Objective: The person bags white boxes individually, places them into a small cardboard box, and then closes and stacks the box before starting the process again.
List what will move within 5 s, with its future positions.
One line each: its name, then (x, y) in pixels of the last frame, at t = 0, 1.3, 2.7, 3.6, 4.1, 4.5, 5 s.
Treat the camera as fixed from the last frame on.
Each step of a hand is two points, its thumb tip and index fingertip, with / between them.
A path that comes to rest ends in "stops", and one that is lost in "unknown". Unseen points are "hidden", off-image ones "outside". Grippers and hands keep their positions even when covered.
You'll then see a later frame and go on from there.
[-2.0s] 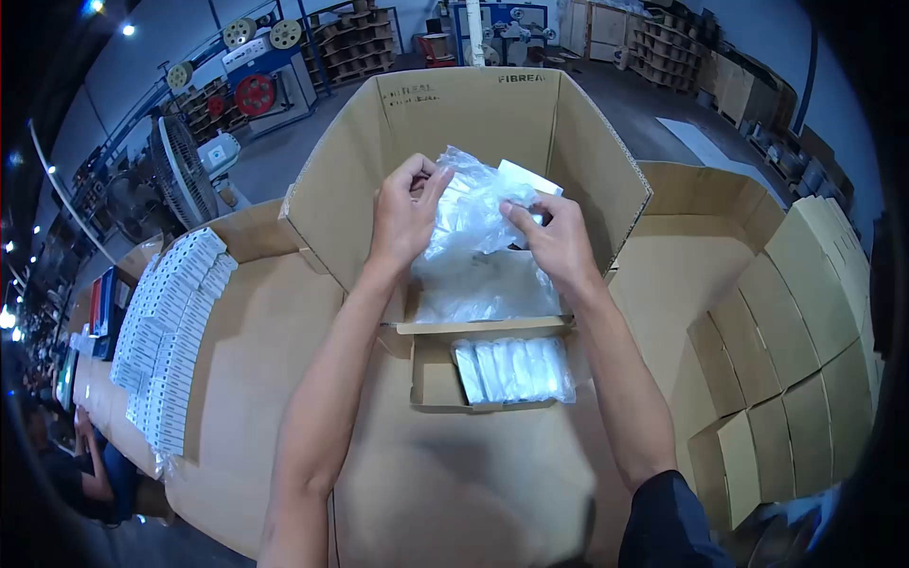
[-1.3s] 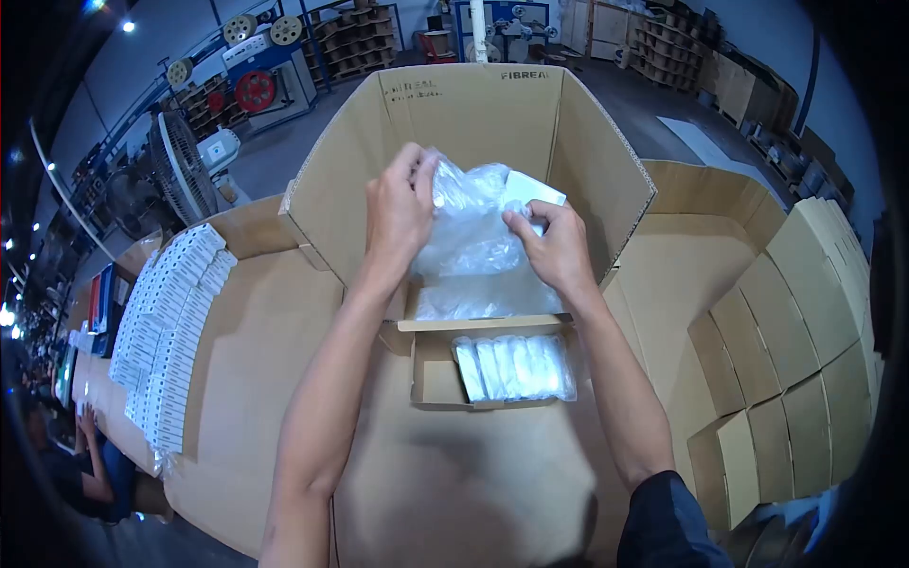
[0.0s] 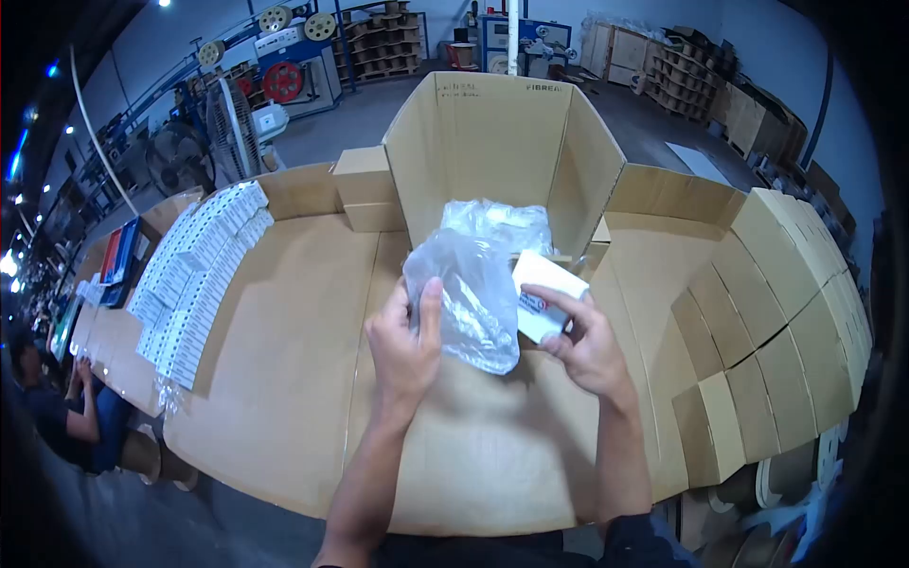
small white box with logo: (547, 295) (496, 407) (515, 365) (461, 412) (449, 414) (451, 407) (456, 418)
clear plastic bag: (463, 300) (456, 439) (456, 434) (457, 442) (446, 433) (447, 427) (455, 415)
left hand: (437, 280)/(434, 292) (446, 424)/(440, 413) (461, 456)/(437, 415) (461, 454)/(438, 419) (423, 423)/(434, 408) (413, 415)/(434, 408) (412, 419)/(431, 402)
right hand: (528, 339)/(530, 293) (479, 429)/(480, 429) (537, 381)/(560, 363) (479, 399)/(493, 388) (463, 391)/(472, 379) (482, 408)/(480, 407) (489, 409)/(484, 404)

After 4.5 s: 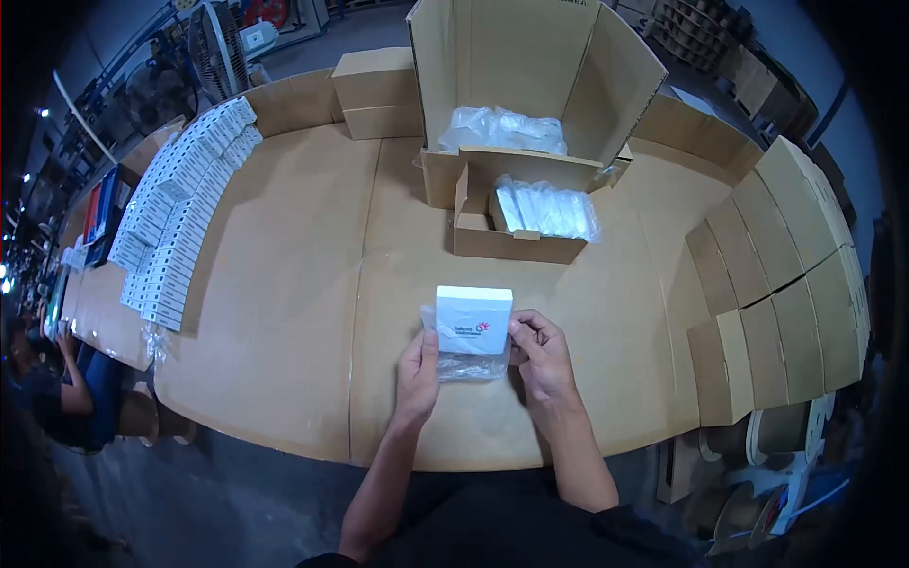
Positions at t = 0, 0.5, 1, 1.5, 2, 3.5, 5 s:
small white box with logo: (473, 321) (481, 333) (488, 336) (470, 337) (471, 338) (499, 194) hidden
clear plastic bag: (469, 345) (481, 329) (482, 332) (468, 335) (469, 337) (499, 190) hidden
left hand: (430, 332)/(452, 324) (432, 335)/(451, 316) (465, 336)/(463, 312) (444, 323)/(456, 319) (420, 315)/(431, 320) (458, 276)/(462, 222) (192, 262)/(179, 237)
right hand: (508, 321)/(506, 320) (519, 321)/(512, 317) (494, 339)/(497, 313) (519, 324)/(515, 313) (486, 346)/(485, 321) (504, 218)/(511, 211) (222, 225)/(203, 196)

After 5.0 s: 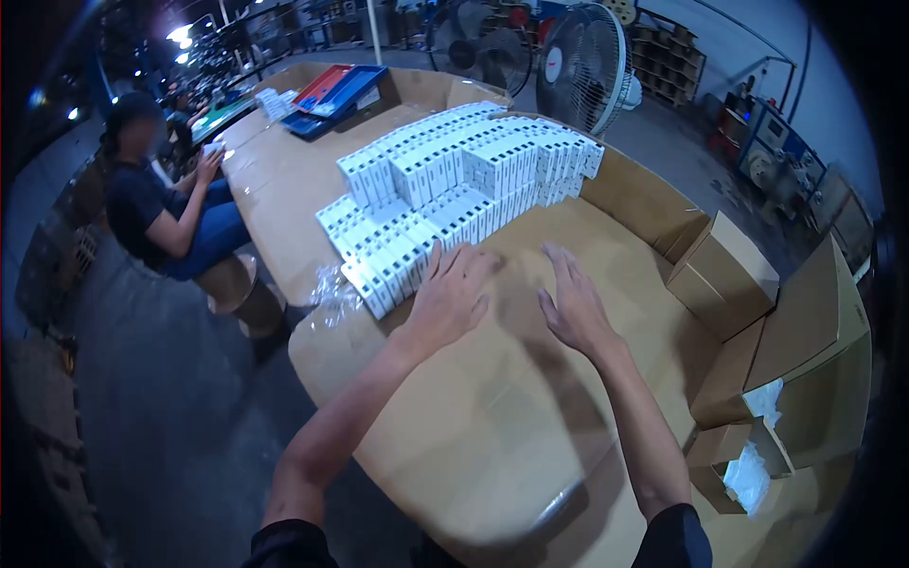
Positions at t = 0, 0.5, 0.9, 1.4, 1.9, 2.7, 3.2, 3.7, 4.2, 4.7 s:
small white box with logo: (479, 172) (479, 172) (480, 166) (576, 262) (805, 436) (832, 426) (758, 508) (730, 530) (681, 563) (702, 553)
clear plastic bag: hidden hidden hidden hidden hidden (816, 434) (720, 525) (682, 557) (664, 550) (664, 561)
left hand: (483, 298)/(492, 261) (469, 185)/(479, 152) (466, 177)/(481, 163) (538, 288)/(560, 269) (775, 427)/(791, 422) (819, 423)/(820, 413) (726, 510)/(724, 495) (680, 552)/(678, 534) (665, 528)/(656, 529) (659, 541)/(660, 526)
right hand: (546, 292)/(551, 245) (516, 182)/(518, 131) (514, 183)/(512, 138) (605, 300)/(613, 252) (796, 457)/(792, 450) (812, 443)/(823, 422) (735, 527)/(739, 522) (723, 544)/(708, 545) outside (681, 567)/(680, 564)

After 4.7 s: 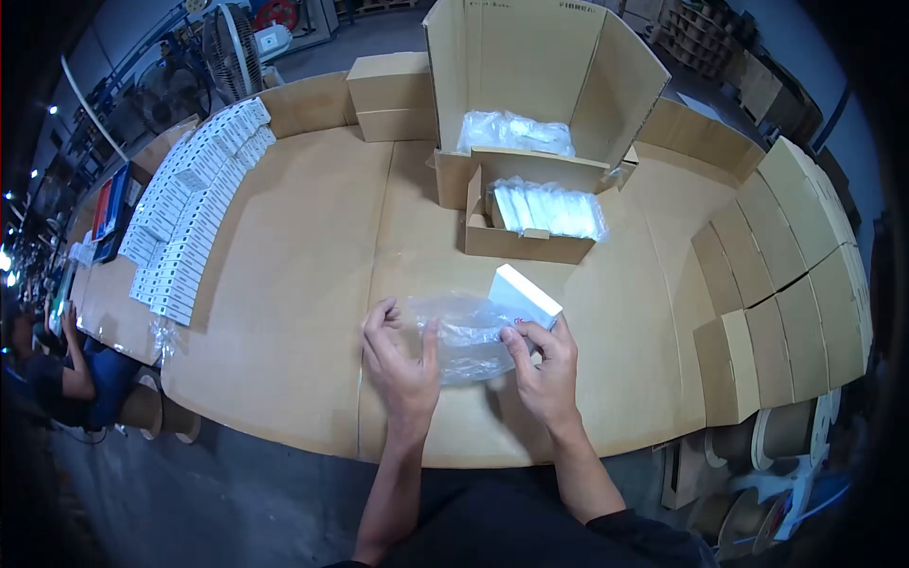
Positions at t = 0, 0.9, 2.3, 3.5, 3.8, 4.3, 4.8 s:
small white box with logo: (523, 304) (521, 312) (531, 277) (480, 325) (460, 306) (466, 311) (471, 320)
clear plastic bag: (460, 338) (487, 354) (469, 355) (475, 360) (464, 347) (465, 330) (471, 319)
left hand: (422, 320)/(397, 305) (471, 338)/(462, 332) (478, 372)/(452, 338) (455, 343)/(461, 326) (424, 325)/(442, 312) (416, 306)/(430, 286) (421, 305)/(448, 295)
right hand: (503, 334)/(506, 332) (503, 343)/(507, 335) (547, 300)/(590, 287) (491, 300)/(505, 279) (491, 333)/(500, 309) (501, 323)/(505, 317) (501, 308)/(506, 306)

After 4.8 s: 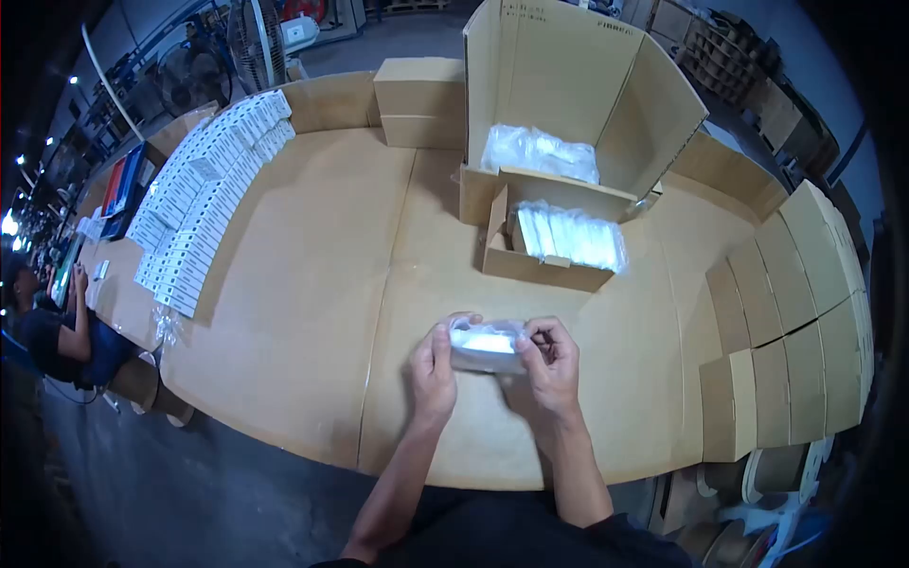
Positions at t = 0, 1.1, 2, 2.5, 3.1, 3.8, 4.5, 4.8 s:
small white box with logo: (486, 346) (484, 348) (485, 358) (547, 264) (519, 220) (521, 225) hidden hidden
clear plastic bag: (486, 345) (486, 344) (488, 360) (546, 268) (521, 222) (521, 223) hidden hidden
left hand: (437, 327)/(464, 318) (455, 335)/(468, 336) (475, 370)/(479, 349) (477, 305)/(481, 256) (480, 292)/(488, 239) (477, 292)/(487, 241) (235, 255)/(229, 233) (198, 196)/(187, 171)
right hand: (518, 337)/(523, 335) (534, 353)/(536, 335) (506, 372)/(506, 352) (571, 287)/(580, 276) (525, 247)/(531, 233) (515, 248)/(521, 251) (298, 229)/(281, 195) (236, 180)/(217, 154)

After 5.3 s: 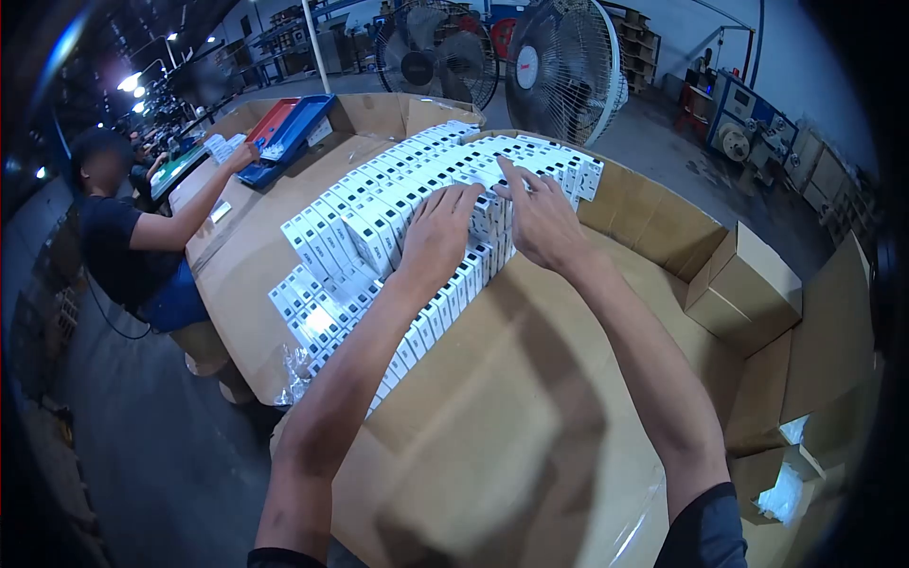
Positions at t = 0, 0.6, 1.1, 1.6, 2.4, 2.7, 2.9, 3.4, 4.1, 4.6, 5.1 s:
small white box with logo: (481, 212) (614, 341) (813, 469) hidden (851, 393) (861, 398) hidden outside outside outside outside
clear plastic bag: hidden hidden hidden (795, 395) (844, 380) (856, 396) hidden outside outside outside outside
left hand: (462, 221)/(479, 189) (589, 377)/(614, 359) (800, 499)/(819, 489) (791, 383)/(792, 388) (845, 364)/(839, 358) (850, 397)/(845, 393) (833, 468)/(832, 448) outside/(744, 567) outside outside outside
right hand: (525, 212)/(506, 158) (672, 384)/(683, 322) (809, 494)/(807, 486) unknown

